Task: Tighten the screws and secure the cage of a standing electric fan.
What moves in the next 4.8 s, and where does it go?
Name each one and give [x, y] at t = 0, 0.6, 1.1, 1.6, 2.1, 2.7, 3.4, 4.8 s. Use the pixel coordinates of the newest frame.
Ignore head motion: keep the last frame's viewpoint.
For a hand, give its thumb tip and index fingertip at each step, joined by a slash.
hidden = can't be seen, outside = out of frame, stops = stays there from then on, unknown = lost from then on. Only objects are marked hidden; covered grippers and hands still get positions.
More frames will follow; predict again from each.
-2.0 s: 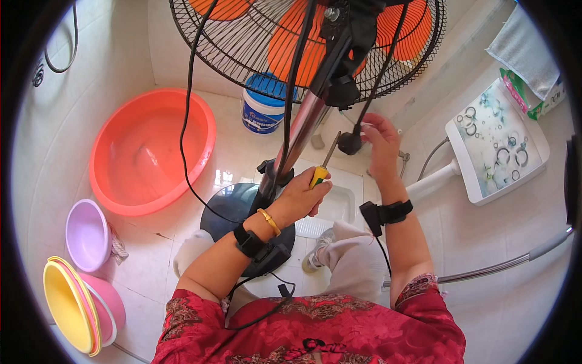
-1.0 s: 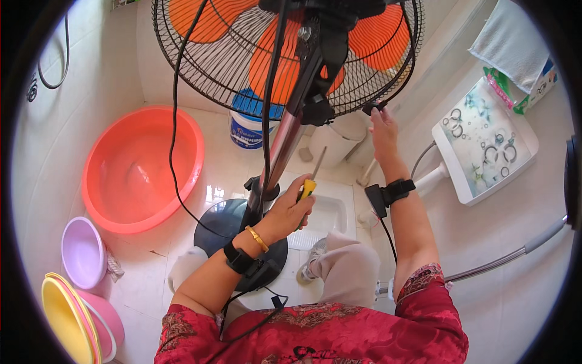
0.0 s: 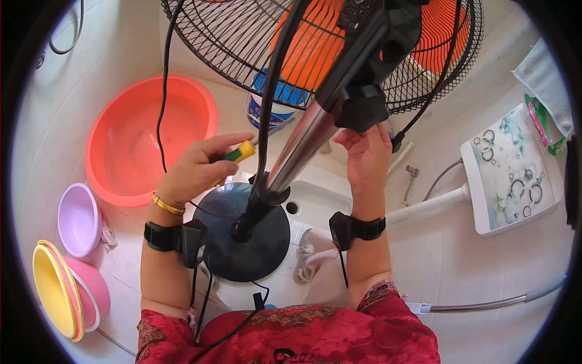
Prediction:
yellow and green screwdriver: [244, 150] [275, 148] [281, 144] [284, 142] [283, 140] [284, 138] [282, 136] [281, 133]
left hand: [235, 168]/[250, 141] [279, 162]/[289, 137] [280, 157]/[290, 137] [276, 151]/[288, 134] [272, 147]/[281, 132] [273, 145]/[282, 132] [261, 142]/[276, 127] [262, 133]/[276, 123]

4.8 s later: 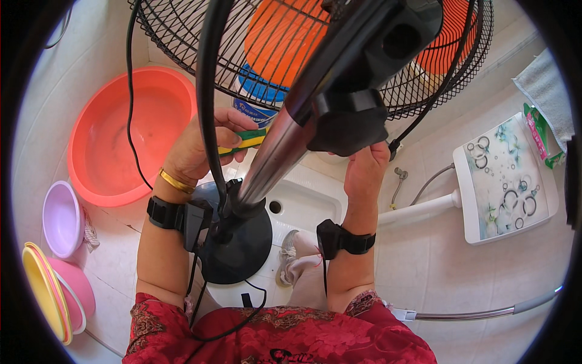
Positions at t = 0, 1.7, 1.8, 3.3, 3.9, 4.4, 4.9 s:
left hand: [235, 137]/[252, 124] [234, 118]/[239, 110] [233, 117]/[238, 109] [237, 118]/[239, 114] [249, 131]/[250, 121] [246, 125]/[248, 121] [252, 144]/[252, 127]

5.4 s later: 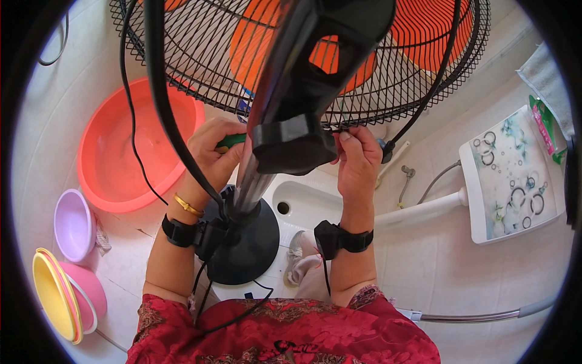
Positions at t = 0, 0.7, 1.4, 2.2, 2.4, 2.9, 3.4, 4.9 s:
yellow and green screwdriver: [238, 139] [238, 143] [234, 147] [237, 146] [238, 147] [231, 170] [240, 144] [237, 169]
left hand: [243, 148]/[241, 134] [247, 150]/[245, 142] [237, 154]/[238, 138] [249, 154]/[244, 138] [244, 150]/[246, 141] [241, 151]/[248, 147] [243, 154]/[241, 134] [250, 148]/[253, 155]

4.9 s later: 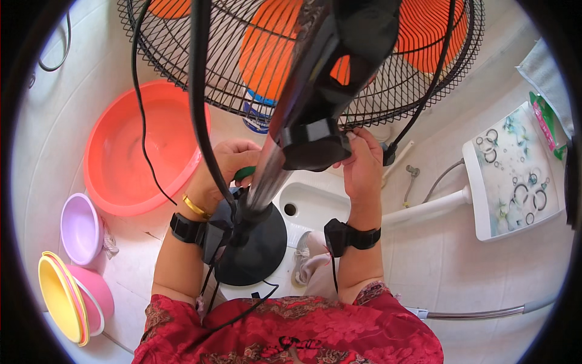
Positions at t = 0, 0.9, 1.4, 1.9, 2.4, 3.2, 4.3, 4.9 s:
yellow and green screwdriver: [248, 171] [240, 181] [239, 183] [265, 163] [250, 155] [168, 205] [304, 193] [342, 172]
left hand: [261, 150]/[264, 157] [250, 162]/[253, 162] [247, 165]/[253, 162] [240, 162]/[242, 160] [231, 152]/[236, 157] [163, 216]/[171, 208] [281, 206]/[291, 198] [182, 192]/[192, 187]
right hand: [353, 134]/[342, 134] [351, 131]/[345, 134] [352, 133]/[350, 133] [341, 134]/[338, 133] [350, 132]/[346, 131] [323, 144]/[320, 143] [310, 209]/[297, 192] [339, 171]/[325, 166]

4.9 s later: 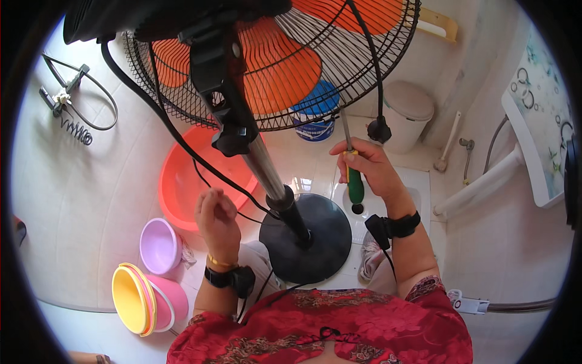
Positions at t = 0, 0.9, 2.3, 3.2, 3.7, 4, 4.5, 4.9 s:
yellow and green screwdriver: [351, 157] [357, 143] [286, 147] [287, 150] [286, 150] [286, 149] [285, 147] [274, 157]
left hand: [223, 195]/[230, 191] [281, 165]/[296, 164] [264, 156]/[271, 159] [272, 157]/[277, 158] [271, 155]/[275, 156] [268, 157]/[272, 157] [268, 152]/[271, 155] [261, 154]/[264, 155]
right hand: [346, 156]/[336, 155] [344, 131]/[344, 126] [360, 113]/[355, 113] [357, 114]/[354, 116] [356, 117]/[352, 117] [355, 119]/[353, 116] [353, 118]/[351, 116] [329, 152]/[325, 159]

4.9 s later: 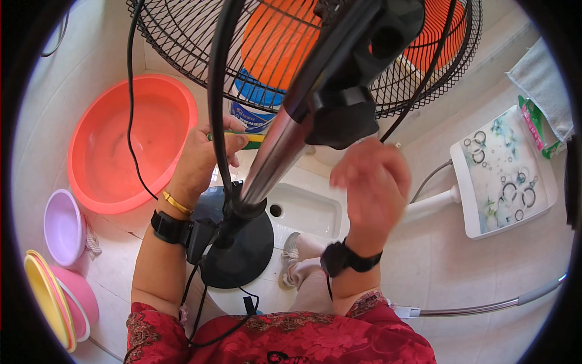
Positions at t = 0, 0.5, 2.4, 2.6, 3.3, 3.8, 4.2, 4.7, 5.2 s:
yellow and green screwdriver: [256, 141] [260, 140] [261, 129] [260, 126] [260, 126] [260, 127] [260, 128] [259, 137] [257, 134]
left hand: [242, 132]/[241, 133] [239, 124]/[242, 127] [243, 115]/[247, 114] stops
right hand: [377, 166]/[365, 171] outside [362, 129]/[357, 128] [361, 128]/[355, 127] [361, 128]/[352, 129] [361, 128]/[351, 130] [360, 128]/[351, 130] [361, 130]/[352, 130] [361, 133]/[350, 135]

